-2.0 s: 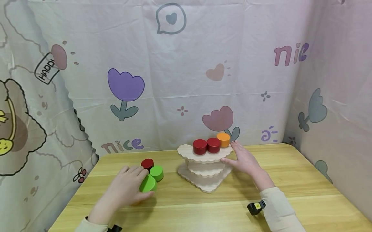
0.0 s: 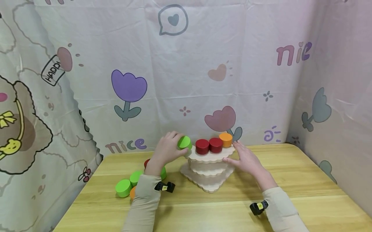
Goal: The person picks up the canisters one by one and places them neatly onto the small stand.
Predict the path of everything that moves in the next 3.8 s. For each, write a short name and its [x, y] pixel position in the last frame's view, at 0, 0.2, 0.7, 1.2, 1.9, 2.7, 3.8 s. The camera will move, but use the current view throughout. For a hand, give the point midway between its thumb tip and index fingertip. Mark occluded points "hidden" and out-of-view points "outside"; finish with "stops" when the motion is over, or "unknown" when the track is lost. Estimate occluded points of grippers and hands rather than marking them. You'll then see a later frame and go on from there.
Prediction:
orange canister: [134, 193] [134, 193] [134, 193] [134, 193] [134, 193] [134, 193] [143, 190]
left hand: [182, 144] [184, 143] [186, 143] [187, 143] [185, 143] [167, 165] [139, 192]

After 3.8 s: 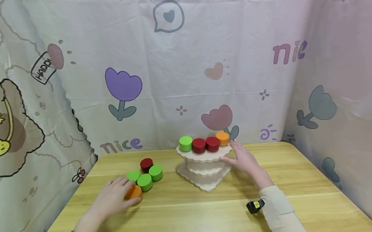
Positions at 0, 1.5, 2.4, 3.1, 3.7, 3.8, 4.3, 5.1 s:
orange canister: [134, 195] [148, 196] [175, 186] [192, 176] [201, 173] [203, 172] [208, 170] [216, 166]
left hand: [133, 194] [145, 198] [172, 188] [189, 179] [199, 175] [200, 175] [205, 175] [214, 170]

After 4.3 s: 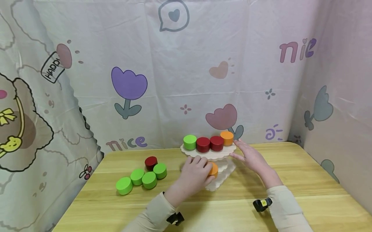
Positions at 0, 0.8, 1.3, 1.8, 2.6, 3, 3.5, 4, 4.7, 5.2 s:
orange canister: [212, 169] [220, 166] stops
green canister: [149, 180] [149, 180] [149, 180] [149, 180] [149, 180] [149, 180] [149, 180] [149, 180] [150, 180] [157, 183]
left hand: [209, 174] [218, 169] [218, 166] [214, 168] [185, 179] [166, 178] [150, 180] [144, 180] [147, 182] [152, 185]

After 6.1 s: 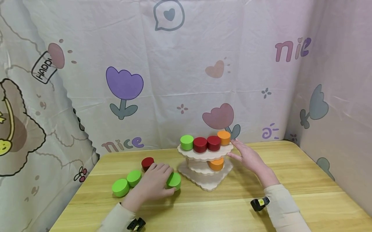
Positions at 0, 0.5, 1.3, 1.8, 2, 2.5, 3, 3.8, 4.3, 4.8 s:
green canister: [174, 181] [184, 175] [193, 170] [196, 169] [197, 168] [201, 166] stops
left hand: [170, 182] [181, 175] [190, 171] [193, 171] [194, 171] [198, 169] [196, 169] [178, 176] [157, 182] [135, 184]

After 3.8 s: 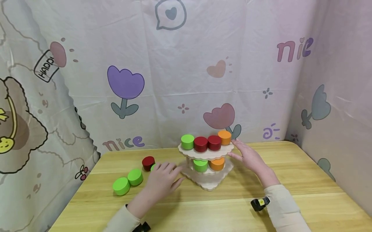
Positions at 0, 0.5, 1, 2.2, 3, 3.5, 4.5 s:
green canister: [121, 186] [121, 186] hidden [122, 186] [128, 187] [141, 188] [172, 192]
left hand: [178, 175] [157, 181] [136, 183] [117, 186] [125, 188] [137, 190] [169, 195]

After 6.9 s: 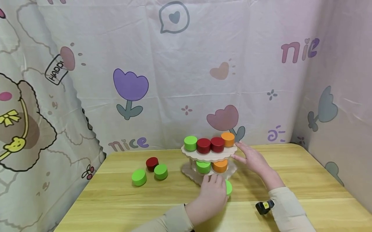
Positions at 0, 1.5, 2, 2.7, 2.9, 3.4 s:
green canister: [227, 188] [225, 175] [222, 179] [229, 173] [229, 170] [229, 169]
left hand: [222, 191] [223, 184] [221, 195] [228, 194] [231, 190] [231, 190]

